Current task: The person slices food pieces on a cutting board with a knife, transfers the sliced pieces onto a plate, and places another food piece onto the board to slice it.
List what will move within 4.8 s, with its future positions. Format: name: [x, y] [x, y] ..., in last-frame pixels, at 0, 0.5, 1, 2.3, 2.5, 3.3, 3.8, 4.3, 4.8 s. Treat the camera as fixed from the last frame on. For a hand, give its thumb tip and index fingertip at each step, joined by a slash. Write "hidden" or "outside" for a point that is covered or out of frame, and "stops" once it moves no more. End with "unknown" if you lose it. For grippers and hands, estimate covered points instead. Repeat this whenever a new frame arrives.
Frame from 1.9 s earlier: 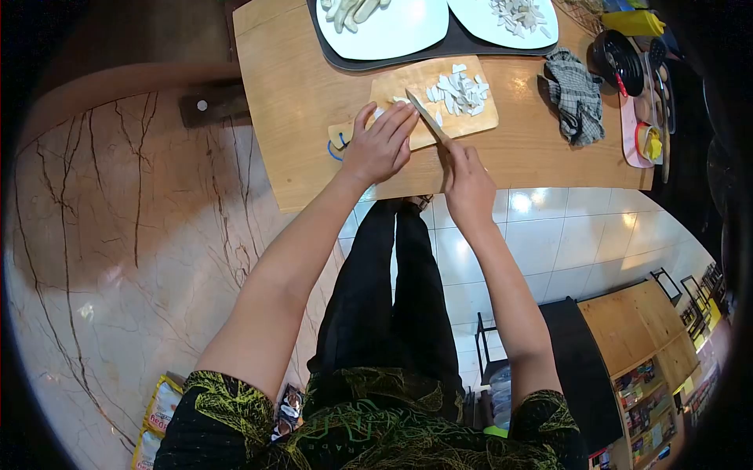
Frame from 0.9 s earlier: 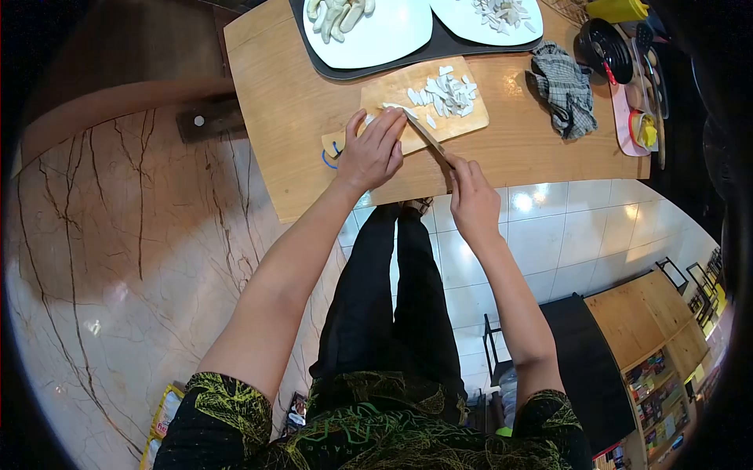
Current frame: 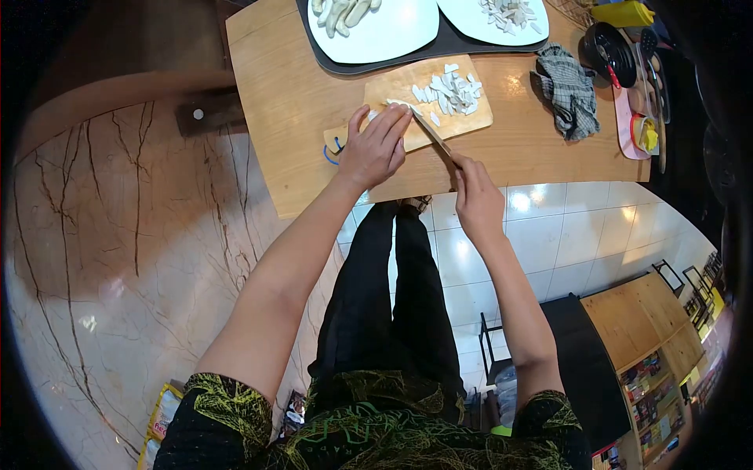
kitchen knife: [438, 139] [408, 108] [426, 125] [438, 118] [431, 131] [413, 113] [433, 136] [405, 105] [433, 135]
right hand: [456, 172]/[453, 156] [429, 139]/[423, 125] [443, 155]/[439, 141] [455, 145]/[450, 135] [451, 162]/[449, 147] [429, 140]/[425, 127] [448, 166]/[445, 150] [423, 133]/[419, 120] [449, 165]/[446, 149]

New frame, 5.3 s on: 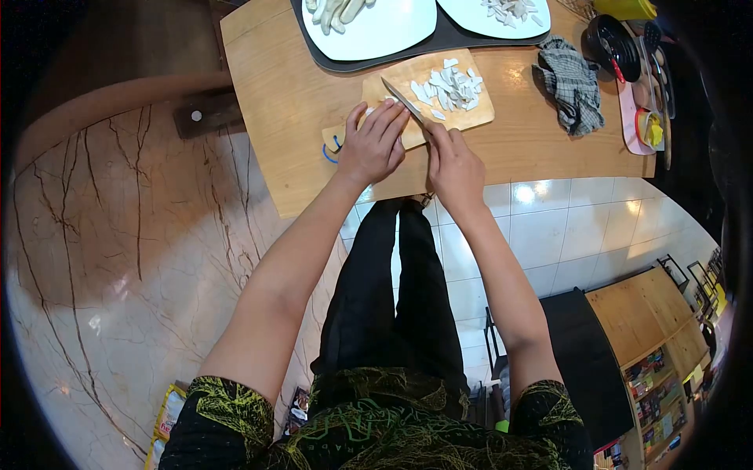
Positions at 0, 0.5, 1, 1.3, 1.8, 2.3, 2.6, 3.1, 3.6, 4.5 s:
kitchen knife: [413, 110] [429, 126] [424, 120] [426, 118] [431, 134] [401, 101] [424, 126] [405, 103] [433, 134] [429, 129]
right hand: [434, 143]/[427, 124] [445, 156]/[441, 139] [444, 152]/[439, 130] [447, 149]/[442, 124] [451, 171]/[445, 148] [424, 141]/[413, 113] [443, 166]/[434, 137] [428, 146]/[415, 116] [453, 175]/[441, 146] [445, 168]/[437, 141]

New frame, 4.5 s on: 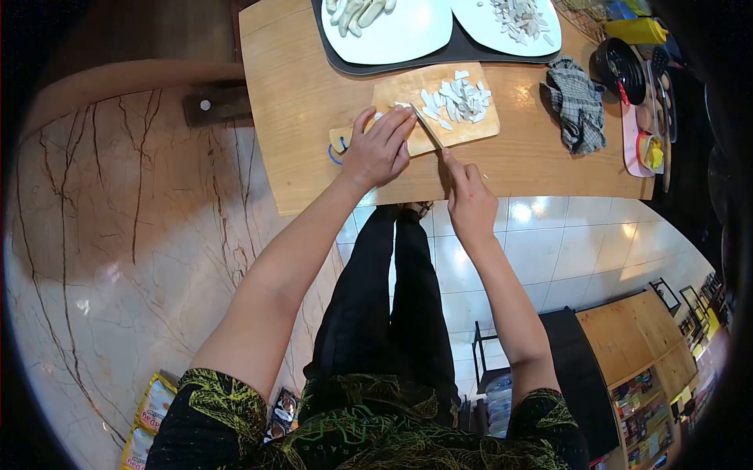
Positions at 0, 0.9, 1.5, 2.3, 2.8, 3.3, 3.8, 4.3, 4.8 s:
kitchen knife: [435, 137] [439, 136] [431, 134] [433, 142] [420, 120] [423, 124] [437, 143] [415, 114] [424, 125]
right hand: [448, 178]/[442, 150] [454, 165]/[450, 141] [445, 173]/[438, 144] [445, 181]/[443, 153] [437, 165]/[427, 129] [440, 169]/[432, 132] [452, 182]/[446, 150] [434, 158]/[424, 121] [443, 168]/[432, 133]

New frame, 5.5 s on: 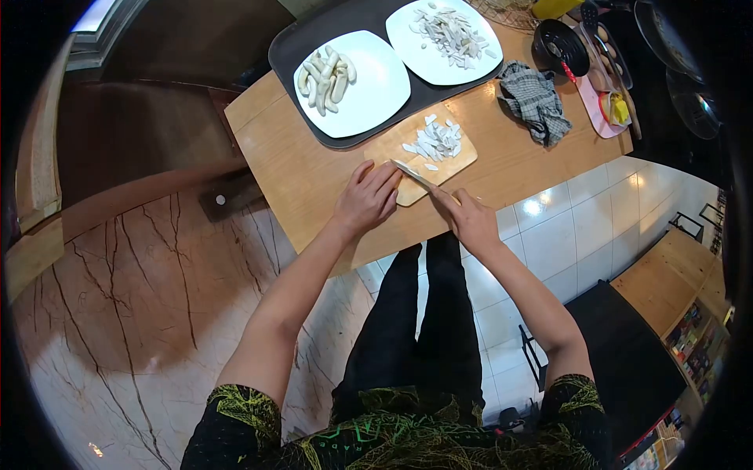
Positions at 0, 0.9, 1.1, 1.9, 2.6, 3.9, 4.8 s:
kitchen knife: [422, 181] [423, 179] [422, 181] [424, 182] [424, 186] [425, 186] [410, 171]
right hand: [448, 209]/[431, 185] [442, 206]/[434, 182] [440, 207]/[435, 184] [443, 206]/[435, 181] [442, 212]/[436, 194] [445, 216]/[434, 195] [431, 201]/[420, 182]

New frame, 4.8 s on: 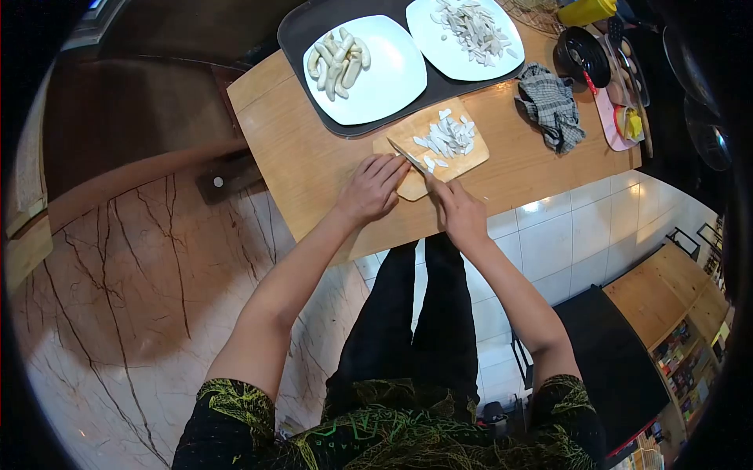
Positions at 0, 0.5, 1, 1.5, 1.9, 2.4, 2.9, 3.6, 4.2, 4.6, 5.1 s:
kitchen knife: [419, 166] [431, 179] [432, 168] [425, 174] [434, 180] [424, 171] [421, 169] [428, 175] [435, 168] stops
peeled white food piece: [400, 156] [401, 155] [402, 156] [401, 157] hidden hidden hidden hidden hidden hidden [396, 138]
left hand: [394, 190]/[405, 162] [393, 190]/[406, 162] [393, 189]/[406, 161] [392, 188]/[404, 161] [391, 188]/[404, 162] [392, 189]/[404, 162] [393, 189]/[405, 162] [393, 188]/[405, 160] [396, 186]/[407, 162] [420, 164]/[425, 145] [435, 174]/[443, 161]
right hand: [439, 198]/[428, 177] [450, 212]/[440, 189] [450, 196]/[442, 175] [446, 202]/[437, 182] [455, 210]/[445, 190] [443, 198]/[434, 179] [442, 197]/[432, 179] [447, 202]/[435, 181] [456, 200]/[442, 176] [454, 193]/[446, 172] [449, 190]/[440, 170]

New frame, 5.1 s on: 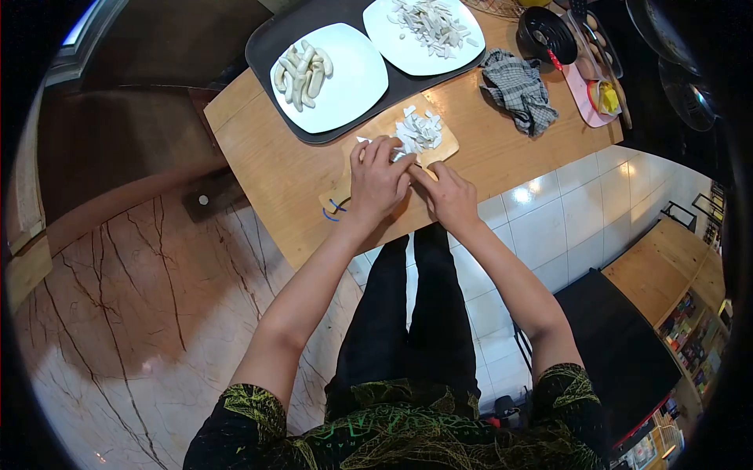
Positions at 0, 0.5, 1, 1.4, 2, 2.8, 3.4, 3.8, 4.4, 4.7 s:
kitchen knife: [407, 162] [399, 168] [400, 179] [405, 179] [383, 164] [377, 158] [380, 160] [404, 175] [393, 170] [402, 178]
peeled white food piece: [362, 140] [360, 148] [372, 158] [372, 157] hidden hidden hidden [371, 157] stops
left hand: [404, 171]/[411, 157] [362, 165]/[362, 144] [370, 178]/[372, 162] [368, 179]/[372, 161] [366, 183]/[373, 163] stops
right hand: [421, 186]/[409, 167] [418, 195]/[409, 175] [422, 206]/[411, 185] [427, 207]/[416, 187] [406, 193]/[393, 171] [404, 189]/[388, 165] [404, 192]/[389, 167] [429, 204]/[410, 180] [420, 196]/[407, 176] [424, 207]/[410, 186]

